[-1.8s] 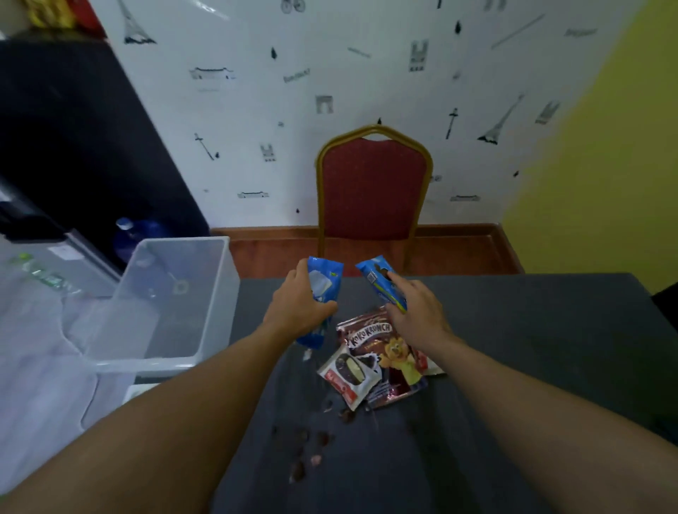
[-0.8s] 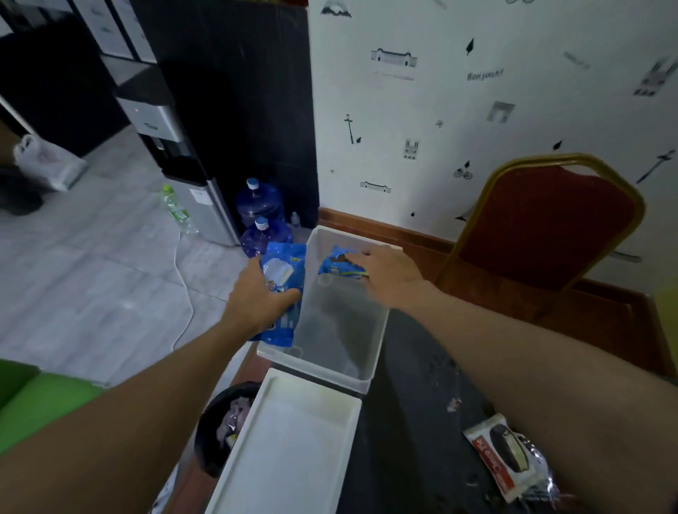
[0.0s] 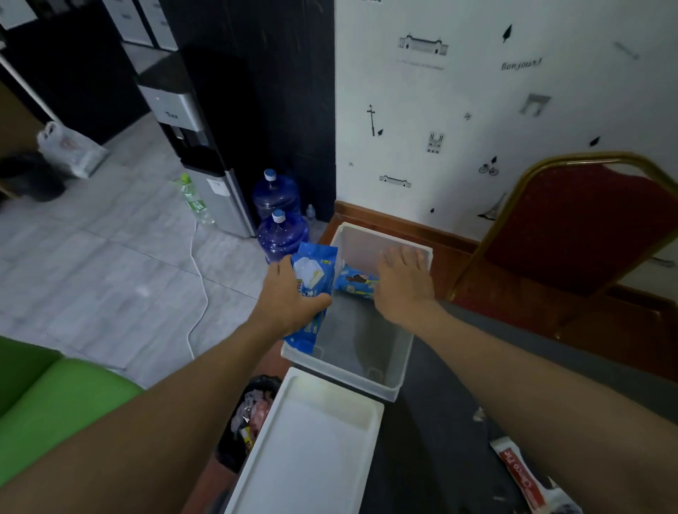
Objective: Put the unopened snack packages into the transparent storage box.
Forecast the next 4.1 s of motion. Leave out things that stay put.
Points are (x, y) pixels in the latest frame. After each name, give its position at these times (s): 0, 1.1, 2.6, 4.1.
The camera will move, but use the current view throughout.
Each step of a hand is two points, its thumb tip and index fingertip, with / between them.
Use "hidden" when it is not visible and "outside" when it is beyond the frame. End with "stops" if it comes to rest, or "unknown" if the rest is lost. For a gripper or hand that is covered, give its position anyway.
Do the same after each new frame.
wide blue wafer packet: (311, 291) (369, 307) (358, 311) (358, 311)
narrow blue cookie packet: (358, 283) (374, 286) stops
red and white Choco Pie packet: (530, 482) (530, 482) (530, 482) (533, 449)
red and white Choco Pie packet: (644, 486) (644, 486) hidden (631, 420)
left hand: (329, 298)/(305, 266) (375, 334)/(376, 282) (550, 356)/(536, 308) (568, 441)/(538, 394)
right hand: (378, 284)/(382, 251) (398, 310)/(424, 262) (605, 383)/(627, 356) (633, 434)/(638, 395)

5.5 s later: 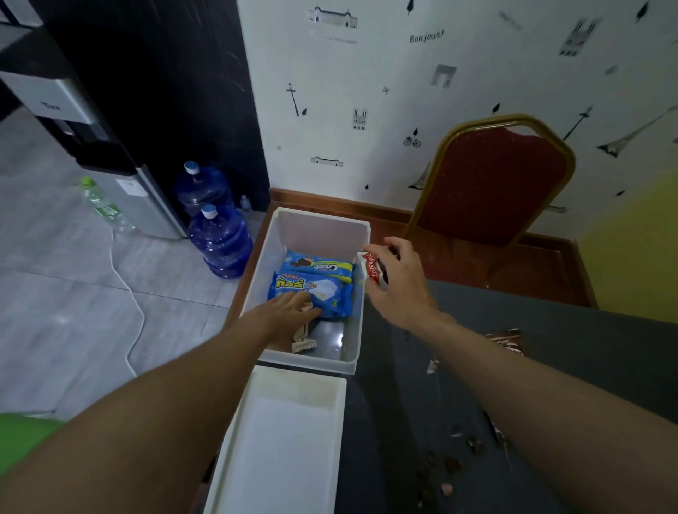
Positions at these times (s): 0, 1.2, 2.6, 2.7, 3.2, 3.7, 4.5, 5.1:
red and white Choco Pie packet: (372, 267) (313, 329) (324, 335) stops
brown Koko Krunch cereal bag: (505, 344) (505, 344) (505, 344) (505, 344) (508, 387) (502, 382) (504, 328) (384, 282)
left hand: (294, 344)/(320, 306) (278, 283)/(264, 235) (422, 294)/(417, 256) (439, 303)/(433, 266) (457, 376)/(434, 333) (453, 417)/(420, 347) (434, 327)/(426, 288) (289, 290)/(276, 253)
right hand: (367, 279)/(368, 245) (312, 329)/(310, 301) (457, 301)/(475, 270) (476, 309)/(494, 280) (504, 371)/(527, 340) (503, 389)/(527, 343) (499, 321)/(537, 280) (376, 278)/(407, 235)

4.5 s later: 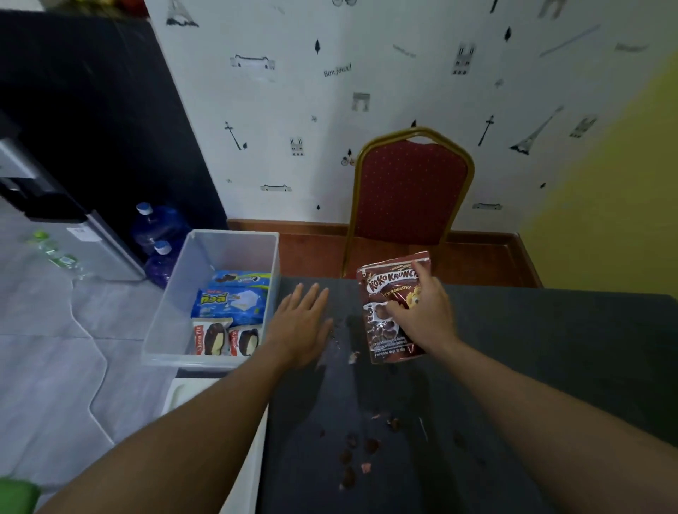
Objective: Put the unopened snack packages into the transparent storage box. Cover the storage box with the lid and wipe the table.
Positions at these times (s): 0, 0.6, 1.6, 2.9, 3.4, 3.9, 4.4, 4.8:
brown Koko Krunch cereal bag: (395, 307) (277, 280) (227, 311) (226, 312) (226, 312) (226, 312) (226, 312) hidden
white rectangular box lid: (228, 445) (228, 445) (228, 445) (228, 445) (228, 445) (214, 462) (207, 431) (209, 346)
left hand: (332, 315)/(325, 282) (197, 299)/(184, 267) (185, 301)/(171, 266) (193, 337)/(183, 302) (193, 426)/(185, 407) outside/(138, 478) (137, 479)/(122, 456) (131, 385)/(125, 368)
right hand: (385, 301)/(414, 261) (269, 276)/(295, 236) (209, 352)/(215, 303) (217, 336)/(234, 293) (223, 426)/(239, 385) (254, 490)/(260, 448) (228, 477)/(242, 453) (248, 368)/(255, 361)

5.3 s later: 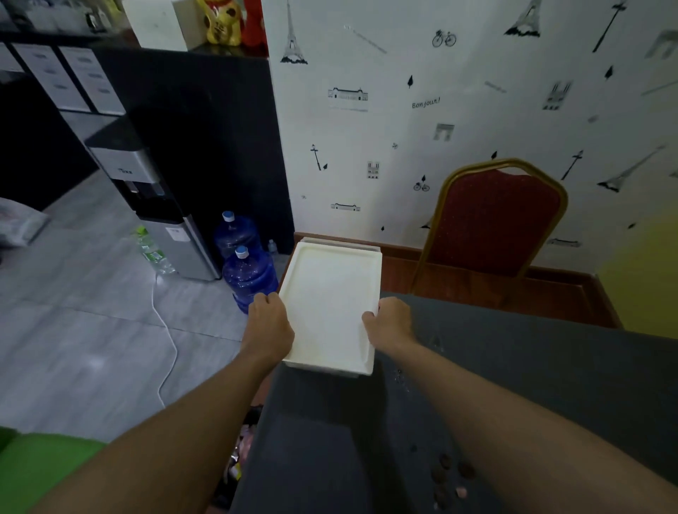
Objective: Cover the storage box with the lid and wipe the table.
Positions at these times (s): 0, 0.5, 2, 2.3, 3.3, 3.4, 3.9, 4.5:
left hand: (280, 313)/(279, 300) (292, 302)/(282, 277) (320, 270)/(308, 245) (317, 281)/(308, 258) (314, 300)/(300, 274) (313, 296)/(300, 273) (314, 289)/(303, 269) (314, 277)/(303, 252)
right hand: (368, 311)/(370, 315) (348, 292)/(365, 263) (329, 285)/(351, 257) (328, 288)/(348, 262) (320, 317)/(348, 283) (320, 317)/(348, 282) (319, 308)/(344, 274) (326, 278)/(345, 255)

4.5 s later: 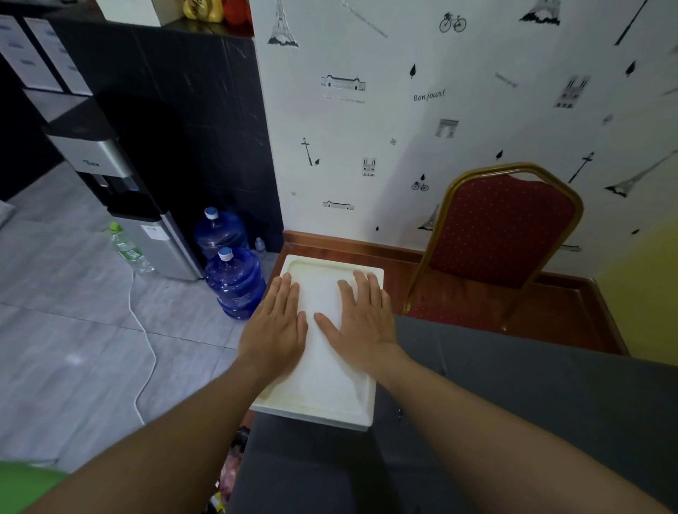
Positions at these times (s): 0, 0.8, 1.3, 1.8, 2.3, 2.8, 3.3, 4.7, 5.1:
left hand: (303, 309)/(290, 277) (306, 310)/(293, 277) (309, 331)/(302, 299) (372, 352)/(362, 306) (540, 425)/(527, 358) outside outside outside outside
right hand: (318, 310)/(340, 279) (312, 329)/(338, 290) (340, 340)/(359, 303) (408, 373)/(437, 331) (580, 469)/(614, 423) outside outside outside outside

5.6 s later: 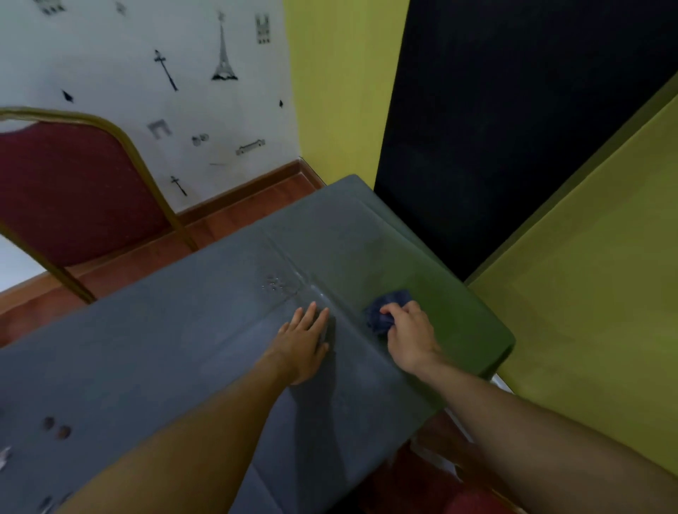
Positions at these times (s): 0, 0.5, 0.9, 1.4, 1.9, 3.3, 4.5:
dark blue cloth: (389, 313) (264, 356) (169, 419) (175, 423) (175, 484) hidden hidden
left hand: (327, 341)/(325, 304) (213, 384)/(208, 344) (120, 451)/(113, 408) (73, 487)/(66, 440) outside outside outside
right hand: (395, 330)/(383, 316) (280, 360)/(270, 343) (195, 417)/(190, 403) (192, 445)/(190, 413) (67, 444)/(88, 394) outside outside

